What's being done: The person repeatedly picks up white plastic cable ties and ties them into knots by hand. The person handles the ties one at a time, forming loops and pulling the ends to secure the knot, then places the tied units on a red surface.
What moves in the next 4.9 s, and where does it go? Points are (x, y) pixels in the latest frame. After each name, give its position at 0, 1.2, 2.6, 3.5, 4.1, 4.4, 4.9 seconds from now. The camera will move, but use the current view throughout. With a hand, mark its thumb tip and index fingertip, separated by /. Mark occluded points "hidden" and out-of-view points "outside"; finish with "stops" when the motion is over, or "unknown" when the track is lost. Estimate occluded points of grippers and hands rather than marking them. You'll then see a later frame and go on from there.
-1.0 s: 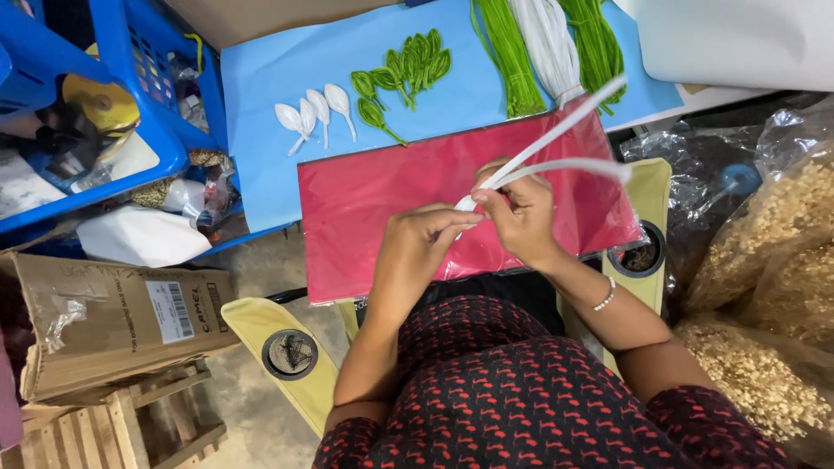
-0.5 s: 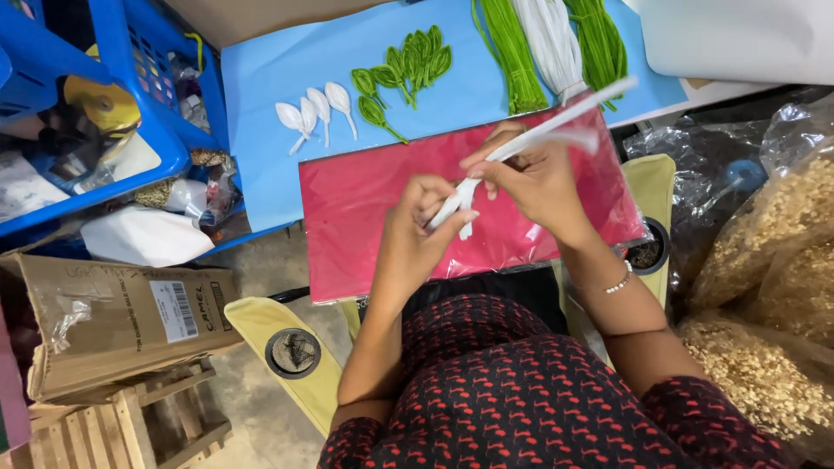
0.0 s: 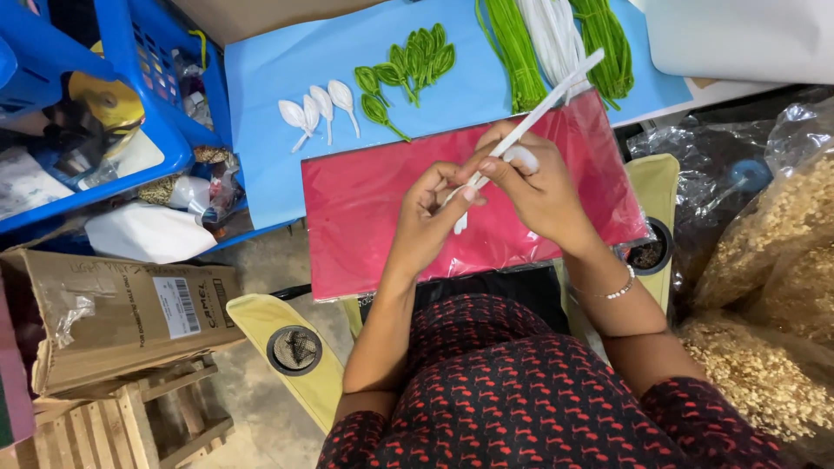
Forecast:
small bunch of white pipe cleaners: (472, 185) (473, 180) (484, 269) (469, 215) (480, 145) (497, 200) (475, 208)
left hand: (472, 190)/(470, 178) (469, 185)/(471, 176) (480, 277)/(491, 268) (469, 223)/(469, 207) (475, 142)/(471, 136) (487, 193)/(485, 190) (473, 206)/(480, 210)
right hand: (476, 157)/(459, 167) (509, 133)/(481, 135) (498, 291)/(499, 273) (482, 219)/(483, 213) (487, 144)/(485, 151) (502, 194)/(496, 212) (485, 217)/(489, 206)

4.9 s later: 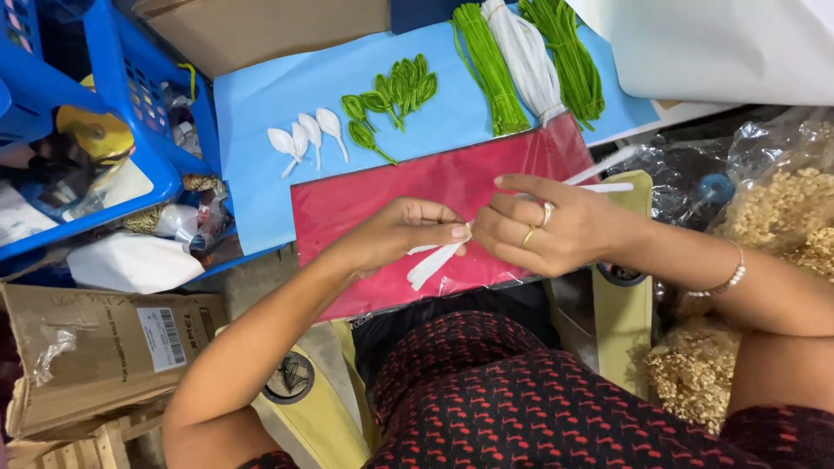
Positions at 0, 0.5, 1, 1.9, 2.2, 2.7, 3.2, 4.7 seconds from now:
small bunch of white pipe cleaners: (468, 232) (460, 251) (460, 256) (435, 162) (434, 195) (444, 147) (459, 153) (468, 193)
left hand: (465, 230)/(471, 233) (465, 245)/(466, 238) (462, 257)/(470, 252) (425, 157)/(423, 160) (425, 180)/(427, 183) (453, 174)/(422, 127) (460, 170)/(449, 142) (480, 196)/(472, 181)
right hand: (479, 241)/(482, 230) (482, 245)/(474, 238) (470, 269)/(468, 254) (439, 158)/(435, 164) (429, 192)/(426, 193) (447, 140)/(443, 143) (459, 146)/(458, 149) (487, 161)/(500, 152)

